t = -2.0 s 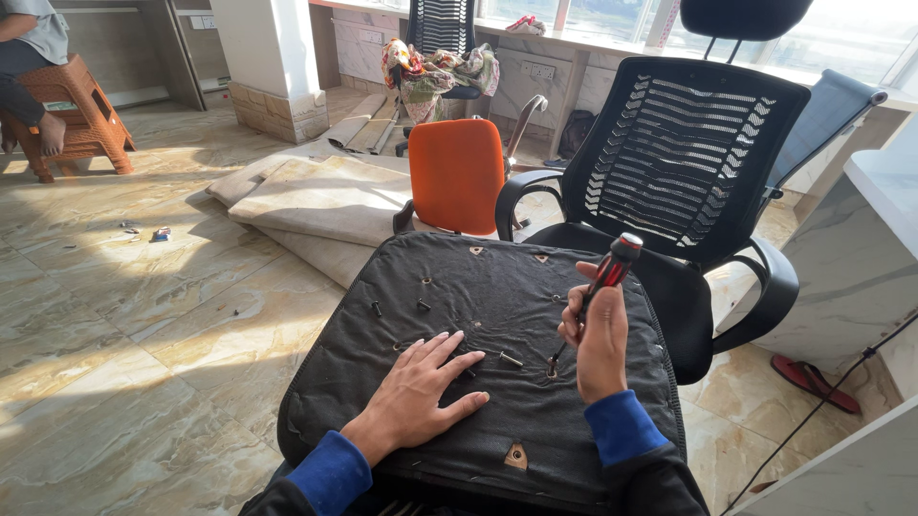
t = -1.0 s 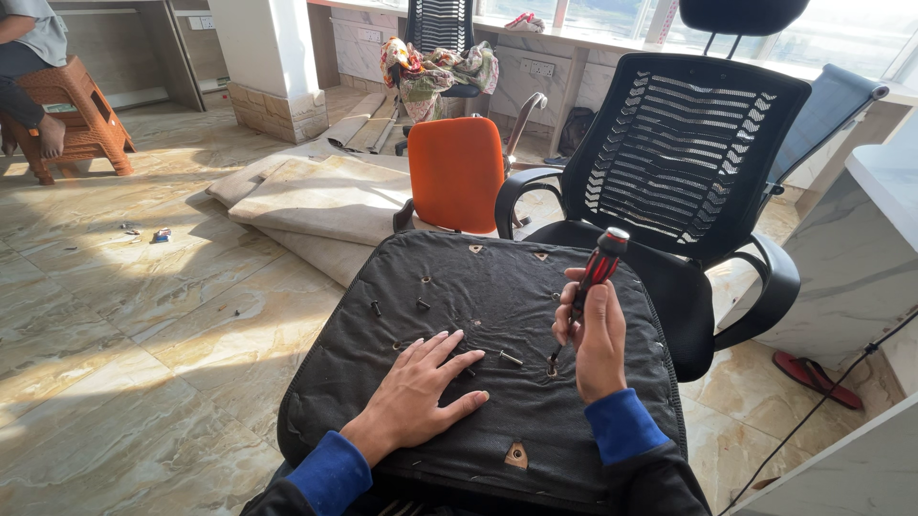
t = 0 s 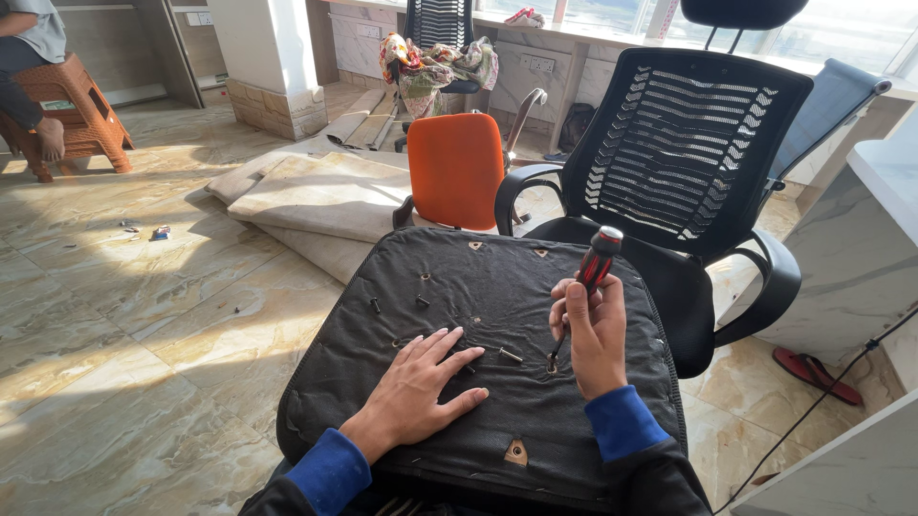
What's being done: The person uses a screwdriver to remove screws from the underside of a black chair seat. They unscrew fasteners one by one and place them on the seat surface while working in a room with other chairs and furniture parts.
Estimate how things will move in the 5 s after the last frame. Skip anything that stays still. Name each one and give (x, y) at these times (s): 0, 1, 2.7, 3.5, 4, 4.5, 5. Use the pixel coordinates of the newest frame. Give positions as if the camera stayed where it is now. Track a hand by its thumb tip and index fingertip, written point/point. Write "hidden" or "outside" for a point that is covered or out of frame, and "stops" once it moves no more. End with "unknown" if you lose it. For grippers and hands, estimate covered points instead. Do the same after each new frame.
right hand: (579, 284)/(574, 278) (580, 283)/(570, 279) (600, 283)/(577, 270) (598, 282)/(579, 270) stops

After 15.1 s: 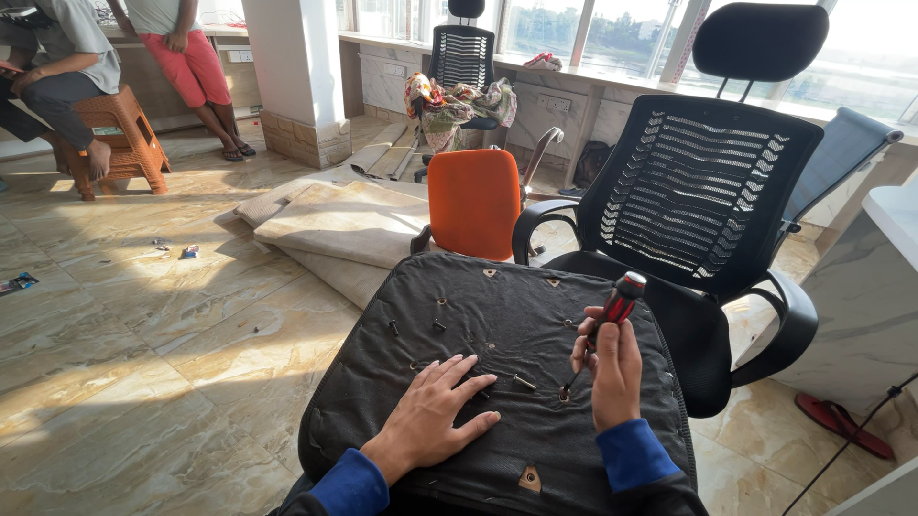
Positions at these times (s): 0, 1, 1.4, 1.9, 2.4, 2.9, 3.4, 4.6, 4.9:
red and black screwdriver: (608, 318) (608, 321) (605, 321) (604, 323) (608, 322) (603, 322) (606, 323) (737, 379) (777, 402)
right hand: (606, 325)/(592, 316) (604, 325)/(594, 318) (598, 327)/(589, 319) (594, 327)/(594, 318) (604, 326)/(591, 319) (595, 328)/(590, 317) (596, 327)/(590, 320) (737, 382)/(723, 365) (795, 408)/(748, 386)

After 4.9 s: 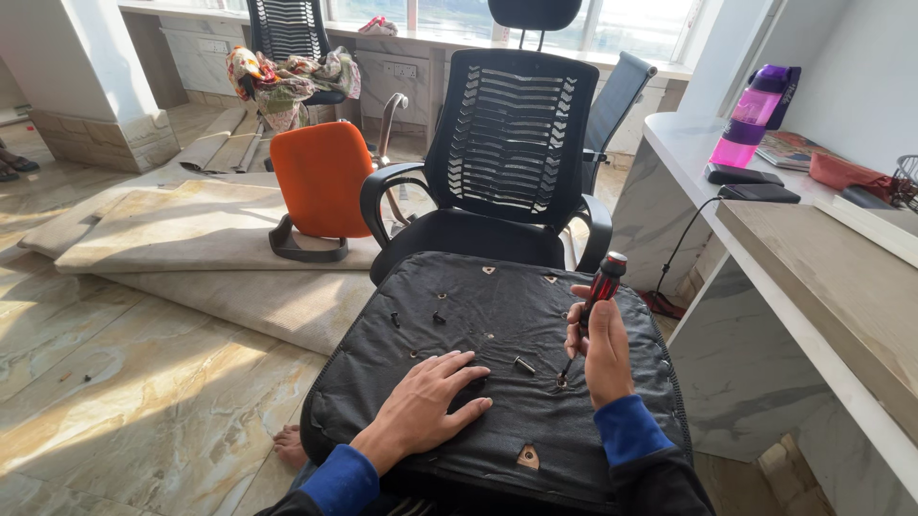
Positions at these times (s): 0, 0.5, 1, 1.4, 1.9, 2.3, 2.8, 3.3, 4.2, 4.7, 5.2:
red and black screwdriver: (594, 302) (601, 308) (615, 310) (608, 310) (615, 314) (614, 313) (620, 317) (618, 315) (618, 316) (619, 315) (607, 313)
right hand: (604, 303)/(576, 296) (607, 311)/(590, 305) (615, 311)/(601, 304) (608, 314)/(595, 305) (605, 312)/(597, 310) (606, 314)/(597, 309) (609, 313)/(597, 309) (610, 313)/(594, 307) (615, 315)/(598, 306) (624, 317)/(601, 302) (614, 317)/(593, 305)

